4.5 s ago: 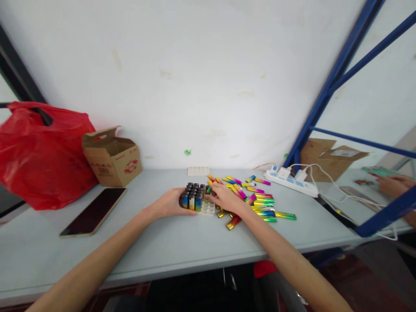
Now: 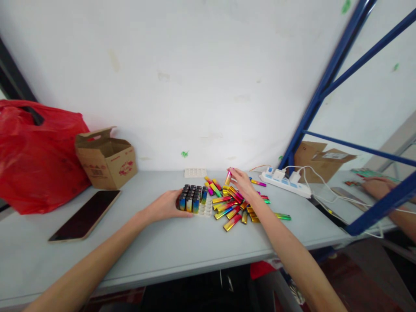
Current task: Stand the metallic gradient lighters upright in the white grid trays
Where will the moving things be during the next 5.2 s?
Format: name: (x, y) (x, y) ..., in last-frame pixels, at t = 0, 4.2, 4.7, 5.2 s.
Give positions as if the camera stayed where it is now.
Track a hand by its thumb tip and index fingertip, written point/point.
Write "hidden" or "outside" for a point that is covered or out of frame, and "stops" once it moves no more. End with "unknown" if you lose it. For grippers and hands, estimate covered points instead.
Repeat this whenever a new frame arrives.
red-gold lighter: hidden (218, 189) (215, 190) (202, 199)
right hand: (230, 170)/(229, 172) (214, 178)/(219, 193) (205, 188)/(209, 195) (200, 199)/(203, 202)

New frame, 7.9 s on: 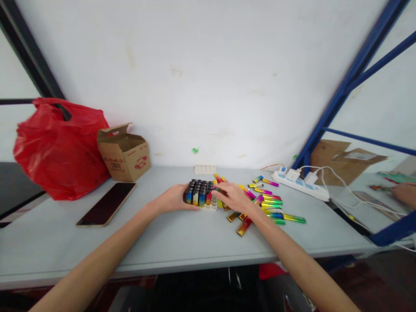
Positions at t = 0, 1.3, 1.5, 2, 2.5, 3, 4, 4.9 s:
green-gold lighter: (219, 192) (208, 199) stops
red-gold lighter: (219, 179) (221, 184) (222, 185) (227, 180) (225, 181) (228, 182) (223, 181) (215, 189)
right hand: (212, 192)/(217, 198) (222, 188)/(223, 189) (224, 189)/(224, 187) (229, 174)/(230, 167) (221, 178)/(219, 178) (220, 180)/(227, 189) (218, 181)/(218, 185) (217, 189)/(219, 195)

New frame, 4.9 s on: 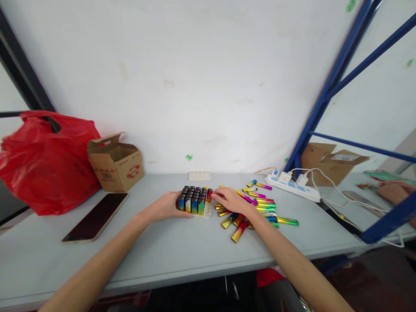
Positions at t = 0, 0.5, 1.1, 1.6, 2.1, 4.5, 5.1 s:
magenta-gold lighter: (215, 193) (218, 191) (225, 180) (227, 180) (224, 188) (208, 198) (208, 198)
right hand: (211, 196)/(214, 201) (216, 195)/(217, 194) (223, 179)/(224, 176) (221, 177)/(222, 185) (216, 187)/(224, 195) (225, 178)/(226, 184) (215, 187)/(222, 197)

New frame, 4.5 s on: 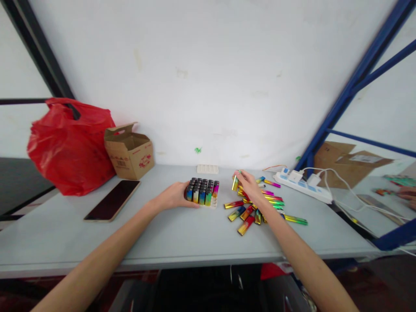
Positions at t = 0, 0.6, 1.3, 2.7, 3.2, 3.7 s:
green-gold lighter: (235, 182) (231, 184) (218, 192) stops
red-gold lighter: hidden hidden hidden (235, 182) (230, 185) (226, 187)
right hand: (234, 172)/(234, 179) (223, 181)/(229, 191) (216, 186)/(224, 195) (231, 175)/(231, 183) (221, 180)/(230, 192) (222, 181)/(225, 190)

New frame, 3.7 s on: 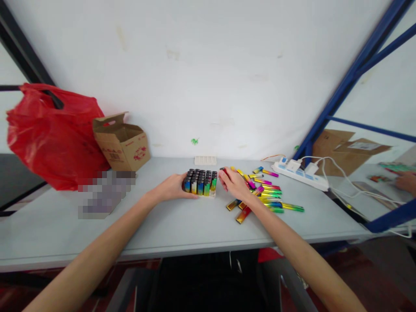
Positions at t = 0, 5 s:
right hand: (219, 172)/(223, 181) (218, 166)/(217, 170)

